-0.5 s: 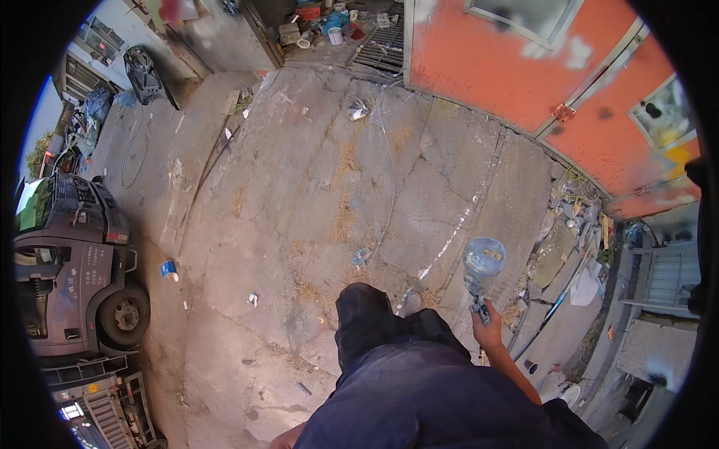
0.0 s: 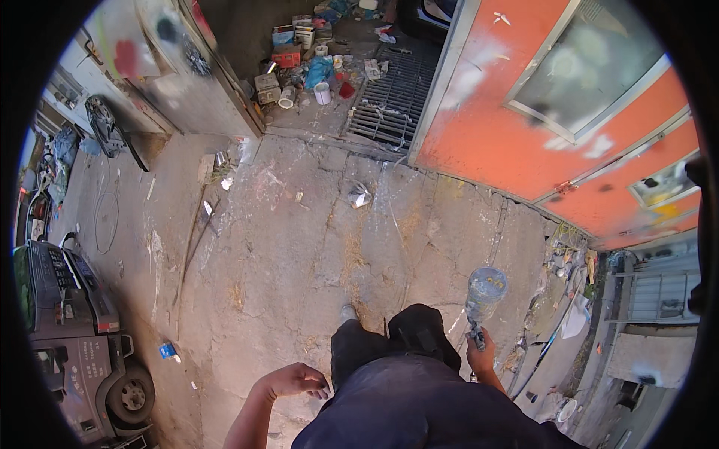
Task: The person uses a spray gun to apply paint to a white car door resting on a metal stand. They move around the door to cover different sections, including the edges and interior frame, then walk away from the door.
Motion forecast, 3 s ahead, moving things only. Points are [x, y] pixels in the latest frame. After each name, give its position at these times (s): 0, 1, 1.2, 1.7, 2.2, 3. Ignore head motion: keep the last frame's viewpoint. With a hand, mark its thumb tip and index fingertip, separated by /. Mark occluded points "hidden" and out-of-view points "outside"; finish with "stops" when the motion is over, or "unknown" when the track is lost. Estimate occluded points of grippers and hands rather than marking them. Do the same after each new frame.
paint spray gun with cup: [482, 303] [516, 215] [486, 204] [443, 204] [419, 205] [387, 177]
orange booth door with window: [545, 95] [628, 139] [655, 154] [650, 171] [604, 151] [565, 144]
left hand: [322, 386]/[328, 390] [450, 19]/[456, 33] outside/[499, 3] outside outside outside
right hand: [468, 336]/[472, 330] [472, 211]/[474, 217] [432, 186]/[431, 192] [403, 181]/[397, 183] [377, 177]/[373, 185] [357, 151]/[351, 157]

